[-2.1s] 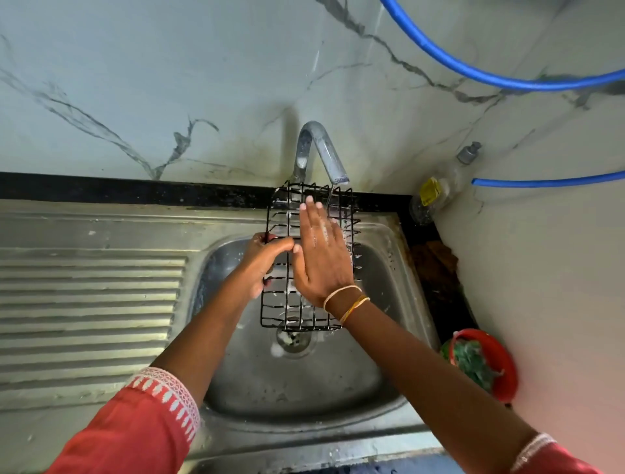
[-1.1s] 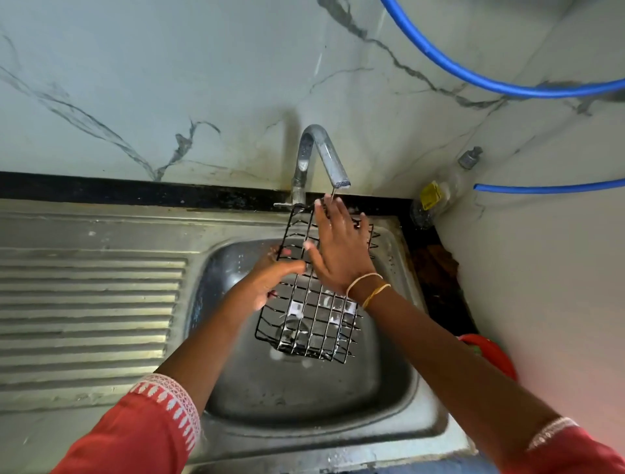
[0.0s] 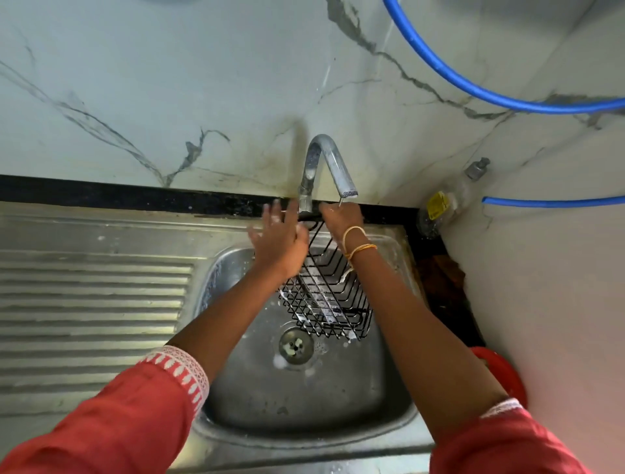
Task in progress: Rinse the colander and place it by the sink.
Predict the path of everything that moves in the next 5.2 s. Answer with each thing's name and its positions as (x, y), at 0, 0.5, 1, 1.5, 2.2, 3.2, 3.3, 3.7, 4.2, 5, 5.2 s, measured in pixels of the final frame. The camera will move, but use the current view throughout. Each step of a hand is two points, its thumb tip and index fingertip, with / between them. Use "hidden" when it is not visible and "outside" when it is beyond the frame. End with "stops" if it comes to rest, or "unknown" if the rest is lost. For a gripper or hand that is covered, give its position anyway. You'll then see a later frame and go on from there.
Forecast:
black wire basket colander: (325, 281) (310, 261) (310, 257) (310, 262) (312, 264) (309, 272) (305, 274) (302, 262) (306, 275) (302, 263) (300, 260)
left hand: (302, 223)/(302, 207) (295, 197)/(285, 220) (271, 206)/(265, 218) (263, 216)/(259, 223) (267, 222)/(269, 226) (296, 207)/(293, 238) (309, 210)/(301, 245) (318, 209)/(311, 243) (298, 209)/(301, 224) (252, 221)/(253, 229) (256, 214)/(266, 228)
right hand: (321, 211)/(326, 221) (321, 206)/(319, 232) (303, 230)/(311, 207) (305, 244)/(310, 213) (307, 233)/(311, 221) (313, 209)/(326, 224) (310, 208)/(324, 224) (326, 204)/(336, 220) (302, 201)/(306, 228) (326, 207)/(321, 219) (331, 199)/(337, 231)

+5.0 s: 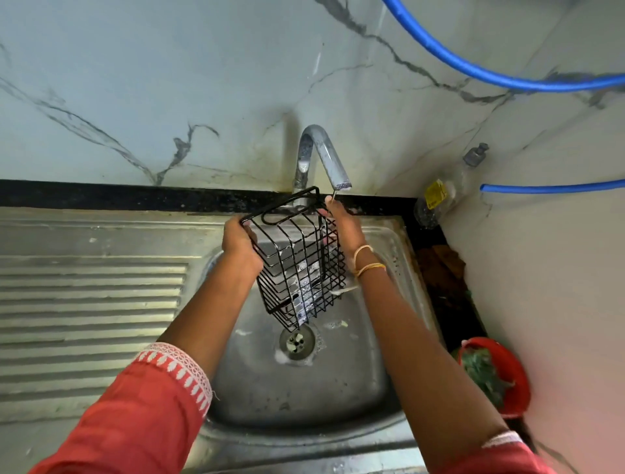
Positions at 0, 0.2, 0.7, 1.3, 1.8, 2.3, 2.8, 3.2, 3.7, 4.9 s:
black wire basket colander: (298, 258) (296, 255) (312, 256) (301, 242) (324, 259) (322, 250) (321, 238) (322, 239) (346, 266) (306, 240)
left hand: (245, 217)/(247, 225) (249, 210)/(260, 224) (305, 258)/(274, 226) (284, 218)/(277, 228) (315, 233)/(304, 236) (306, 236)/(294, 237) (303, 240)/(311, 243) (309, 245)/(314, 249) (323, 259)/(320, 259) (312, 265)/(310, 259)
right hand: (321, 200)/(317, 212) (326, 192)/(333, 224) (353, 179)/(347, 221) (304, 244)/(322, 209) (325, 241)/(340, 205) (335, 241)/(360, 211) (295, 252)/(297, 213) (310, 269)/(308, 229) (322, 240)/(303, 212) (330, 249)/(344, 215)

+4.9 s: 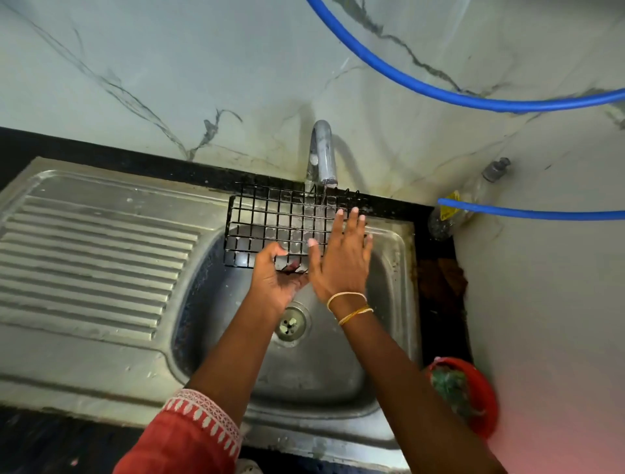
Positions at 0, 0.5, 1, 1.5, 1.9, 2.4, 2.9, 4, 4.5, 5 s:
black wire basket colander: (295, 229) (295, 232) (294, 237) (308, 255) (309, 279) (322, 281) (305, 272) (299, 278) (299, 271) (299, 270)
left hand: (295, 253)/(297, 248) (290, 261)/(291, 254) (276, 260)/(283, 264) (272, 275)/(295, 291) (297, 230)/(311, 242) (329, 206)/(324, 216) (305, 205)/(310, 224) (267, 225)/(271, 253) (257, 219)/(267, 248) (258, 224)/(270, 248)
right hand: (317, 241)/(338, 211) (297, 242)/(301, 221) (338, 213)/(358, 207) (335, 201)/(348, 214) (340, 230)/(337, 223) (336, 224)/(334, 221) (301, 222)/(298, 233) (303, 196)/(306, 196) (304, 200)/(296, 198) (292, 248)/(291, 238)

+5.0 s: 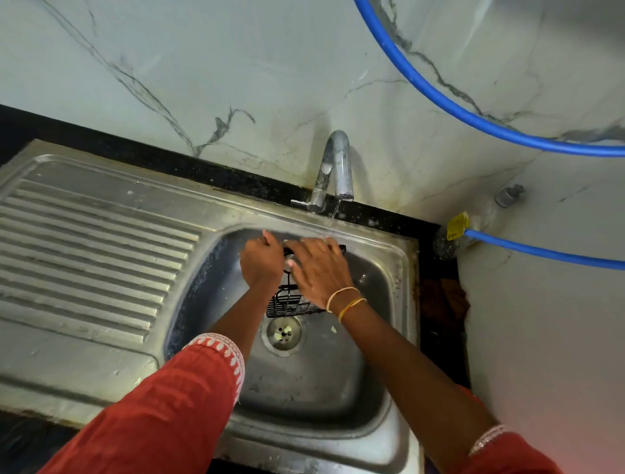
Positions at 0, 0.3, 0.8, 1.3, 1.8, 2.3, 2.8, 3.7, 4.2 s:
black wire basket colander: (303, 281) (303, 278) (305, 280) (316, 277) (314, 275) (305, 281) (319, 288) (313, 266) (317, 258)
left hand: (263, 230)/(274, 255) (260, 228)/(269, 248) (309, 240)/(302, 237) (301, 232)/(292, 224) (306, 247)/(266, 222) (283, 246)/(277, 245) (308, 241)/(298, 241) (292, 235)/(285, 234) (309, 248)/(293, 244)
right hand: (297, 258)/(296, 247) (292, 257)/(300, 236) (323, 246)/(336, 237) (332, 206)/(350, 218) (334, 196)/(347, 202) (315, 257)/(317, 223) (305, 243)/(317, 250) (313, 244)/(324, 251) (317, 217)/(322, 232)

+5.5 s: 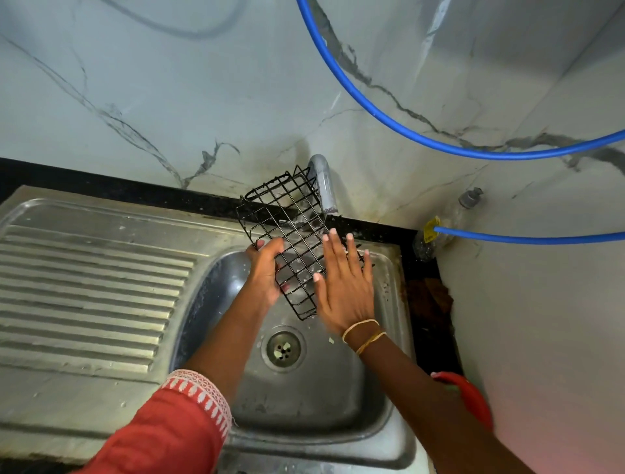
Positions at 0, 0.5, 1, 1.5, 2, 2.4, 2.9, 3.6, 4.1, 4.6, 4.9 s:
black wire basket colander: (303, 241) (299, 239) (306, 257) (299, 268) (301, 259) (336, 273) (353, 265) (334, 291) (318, 290) (324, 276) (301, 252)
left hand: (290, 246)/(280, 244) (284, 252)/(274, 247) (288, 250)/(288, 255) (286, 264)/(277, 255) (286, 261)/(281, 254) (328, 263)/(317, 241) (333, 212)/(335, 224) (311, 222)/(307, 235) (327, 230)/(299, 237) (295, 252)/(274, 266) (260, 262)/(263, 260)
right hand: (311, 277)/(318, 239) (306, 248)/(327, 215) (285, 253)/(285, 212) (287, 260)/(297, 219) (320, 264)/(331, 230) (396, 256)/(382, 258) (400, 269)/(380, 277) (385, 271)/(363, 279) (369, 266)/(347, 287) (297, 277)/(301, 274) (296, 297)/(310, 309)

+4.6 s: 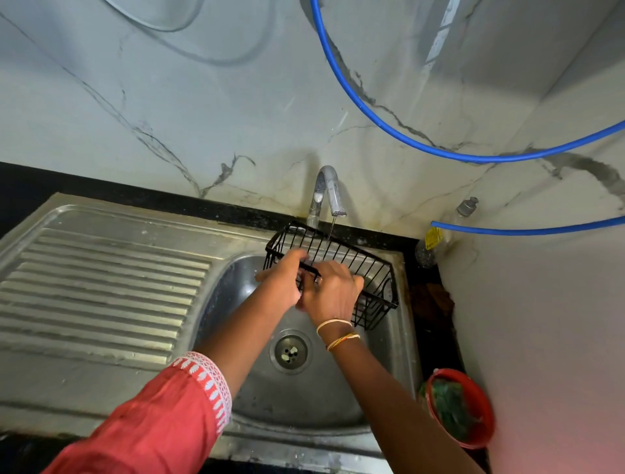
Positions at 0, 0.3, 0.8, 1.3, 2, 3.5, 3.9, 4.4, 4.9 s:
black wire basket colander: (332, 275) (312, 252) (332, 285) (323, 293) (323, 293) hidden (321, 282) (319, 277) (319, 287)
left hand: (307, 252)/(285, 266) (274, 260)/(276, 260) (286, 252)/(302, 248) (296, 239)/(306, 253) (289, 257)/(283, 278) unknown
right hand: (307, 275)/(311, 272) (307, 293)/(319, 305) (296, 272)/(294, 245) (304, 281)/(306, 257) (349, 258)/(337, 259) unknown

